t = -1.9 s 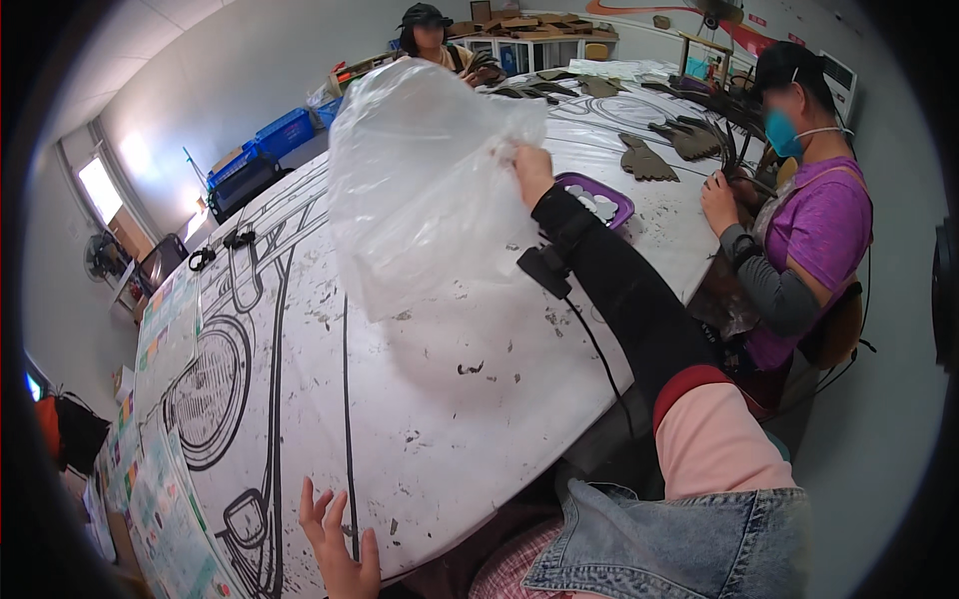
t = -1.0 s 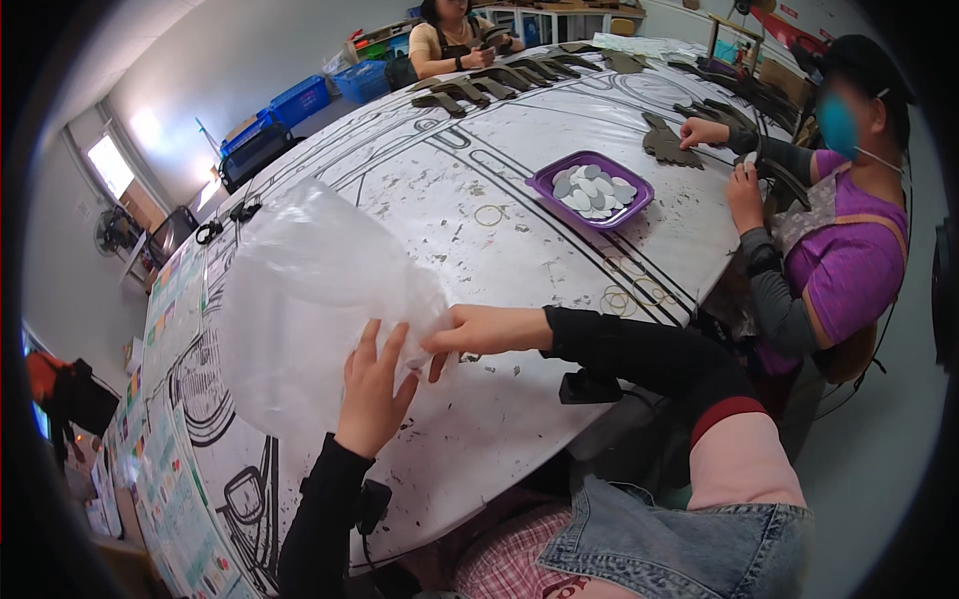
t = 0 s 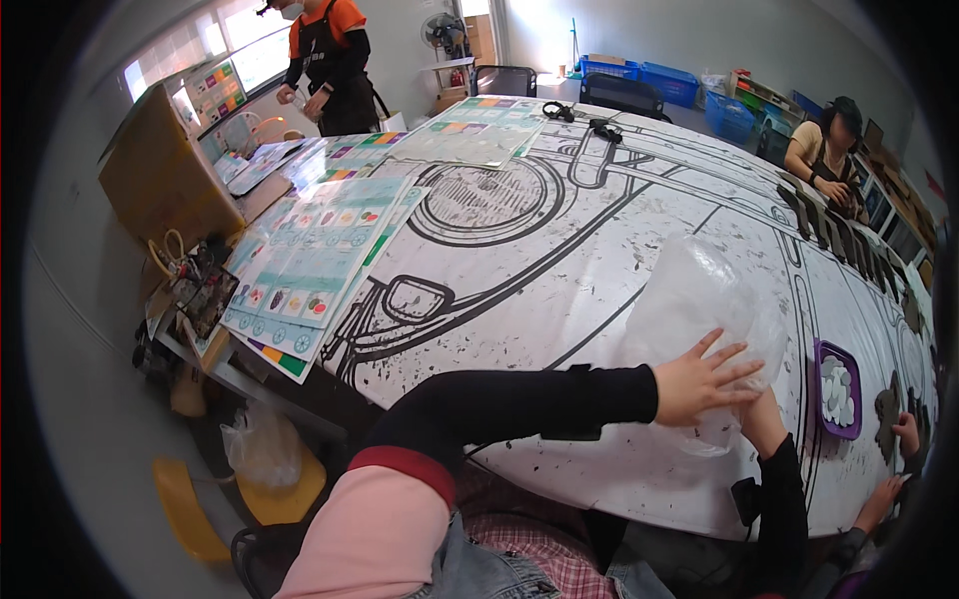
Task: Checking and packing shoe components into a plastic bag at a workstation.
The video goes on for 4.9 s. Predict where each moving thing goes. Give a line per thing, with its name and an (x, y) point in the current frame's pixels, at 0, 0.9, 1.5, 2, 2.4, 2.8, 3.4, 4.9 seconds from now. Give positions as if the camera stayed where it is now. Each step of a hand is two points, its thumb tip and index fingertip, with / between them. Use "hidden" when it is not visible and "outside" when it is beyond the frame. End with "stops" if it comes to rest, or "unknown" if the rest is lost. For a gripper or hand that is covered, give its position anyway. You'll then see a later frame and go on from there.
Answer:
clear plastic bag: (707, 332) (726, 319) (746, 380) stops
translucent whitish plastic bag: hidden hidden hidden (682, 548) (682, 548) (682, 548) (682, 548) (660, 572)
purple plastic tray: (838, 391) (844, 359) (798, 348) stops
pile of white and grey oval pieces: (836, 391) (845, 360) (800, 349) stops
left hand: (698, 422)/(754, 388) (732, 373)/(747, 345) (668, 451)/(710, 430) (578, 495)/(637, 472) (602, 508)/(672, 504) (652, 543)/(683, 535) (640, 546)/(652, 541) (671, 573)/(693, 563)
right hand: (723, 394)/(718, 379) (827, 398)/(825, 388) (781, 382)/(784, 369) (753, 598)/(766, 589) (669, 582)/(674, 579) (630, 555)/(629, 555) (638, 543)/(640, 543) (585, 583)/(597, 569)

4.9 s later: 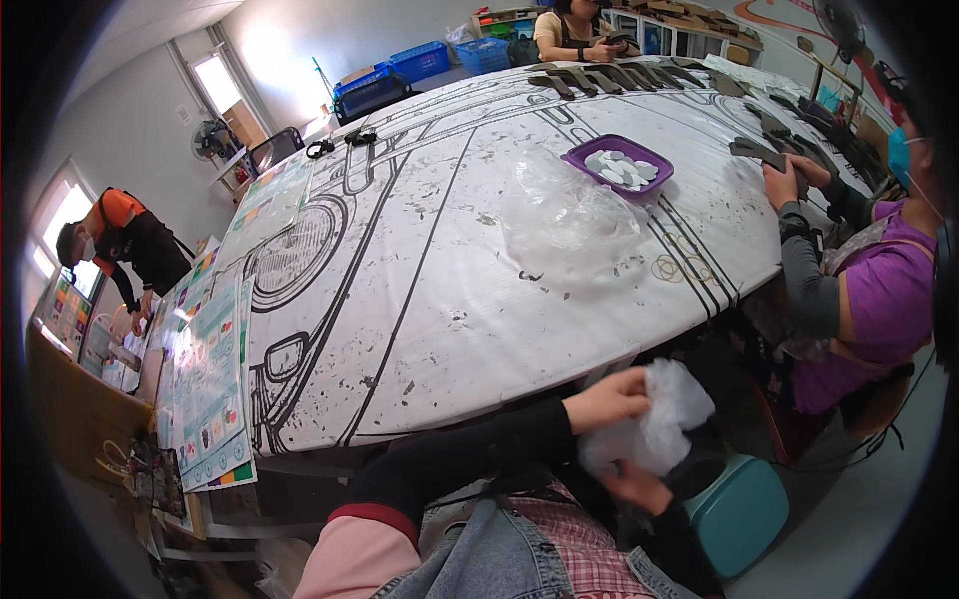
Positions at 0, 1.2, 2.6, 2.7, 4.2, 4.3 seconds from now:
translucent whitish plastic bag: (652, 419) (683, 394) (635, 409) (635, 411) (649, 428) (654, 427)
purple plastic tray: (619, 168) (619, 168) (729, 405) (726, 407) (759, 311) (768, 293)
pile of white and grey oval pieces: (620, 169) (620, 169) (723, 407) (722, 410) hidden hidden
left hand: (650, 409)/(666, 389) (609, 330)/(639, 332) (630, 338)/(648, 354) (632, 340)/(649, 355) (606, 385)/(626, 375) (610, 386)/(629, 377)
right hand: (601, 475)/(603, 458) (761, 385)/(753, 389) (783, 388)/(782, 392) (773, 398)/(776, 402) (808, 314)/(814, 318) (821, 298)/(825, 306)

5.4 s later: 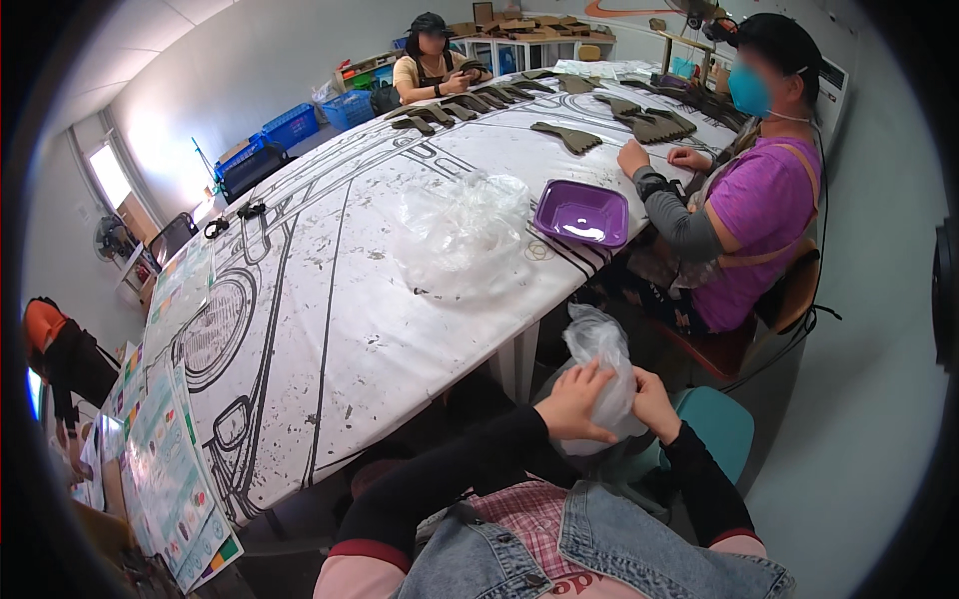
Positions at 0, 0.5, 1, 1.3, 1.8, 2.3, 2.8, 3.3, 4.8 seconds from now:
clear plastic bag: (462, 232) (462, 232) (462, 232) (462, 232) (462, 232) (462, 232) (462, 232) (413, 285) (389, 274)
translucent whitish plastic bag: (599, 382) (623, 412) (644, 394) (639, 418) (396, 128) (305, 225) (302, 238) stops
left hand: (612, 433)/(605, 367) (629, 374)/(633, 365) (625, 426)/(665, 355) (630, 401)/(641, 348) (293, 184)/(297, 157) (309, 261)/(313, 265) (330, 279)/(333, 280) (395, 362)/(372, 322) (377, 345)/(372, 327)
right hand: (615, 392)/(609, 376) (618, 431)/(638, 380) (654, 388)/(647, 370) (671, 366)/(652, 368) (766, 314)/(741, 305) (720, 311)/(694, 309) (611, 305)/(601, 295) (447, 335)/(411, 294) (388, 324)/(381, 307)

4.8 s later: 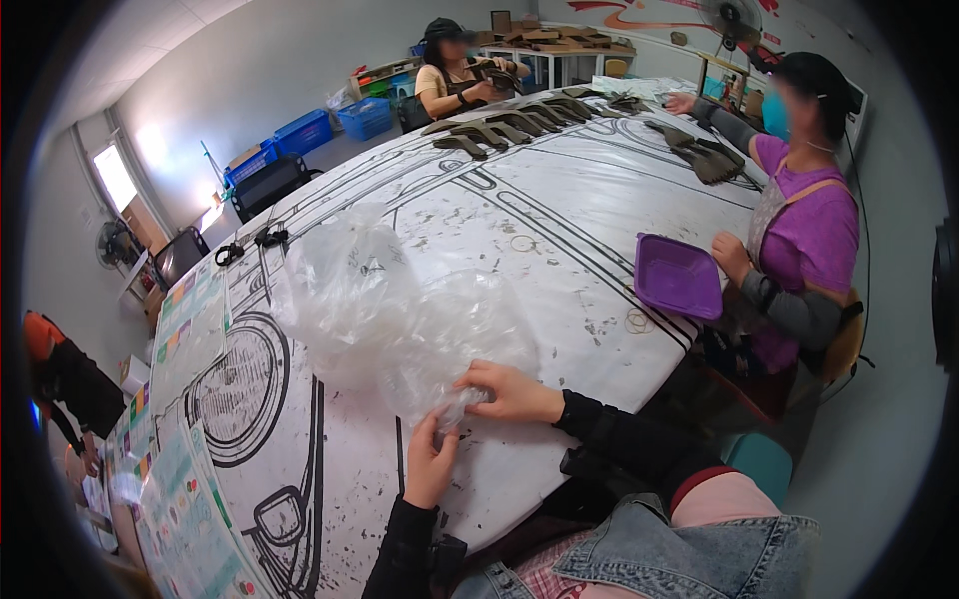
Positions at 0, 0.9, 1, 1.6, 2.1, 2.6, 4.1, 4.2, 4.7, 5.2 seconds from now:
clear plastic bag: (462, 344) (458, 328) (459, 328) (461, 322) stops
left hand: (454, 431)/(446, 408) (475, 415)/(465, 388) stops
right hand: (470, 410)/(458, 389) (490, 388)/(481, 374) (489, 389)/(480, 374) (491, 384)/(482, 369) stops

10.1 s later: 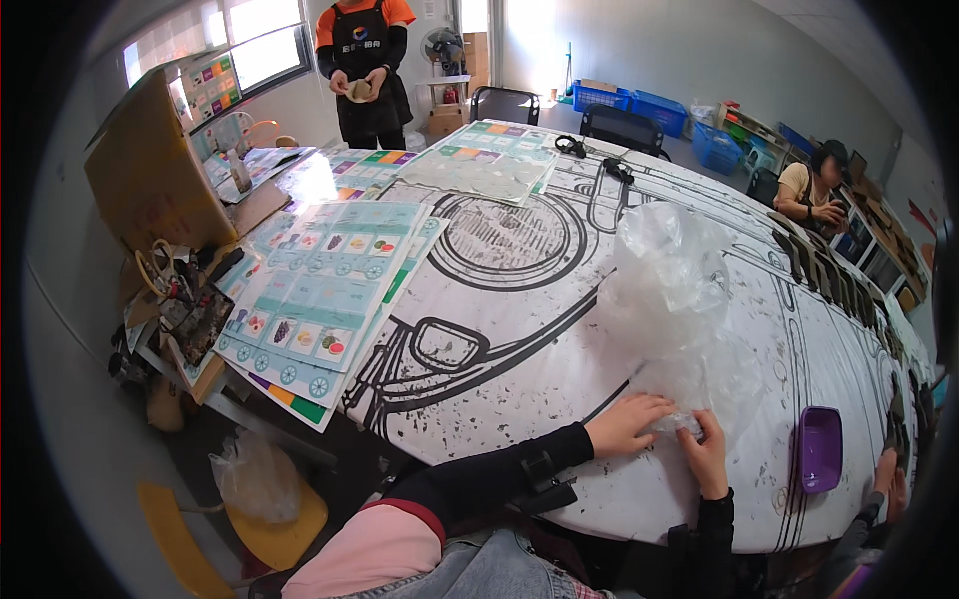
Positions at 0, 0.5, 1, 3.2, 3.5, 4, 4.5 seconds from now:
left hand: (651, 439)/(675, 407) (648, 437)/(673, 405) (657, 435)/(670, 390) (610, 432)/(601, 415) stops

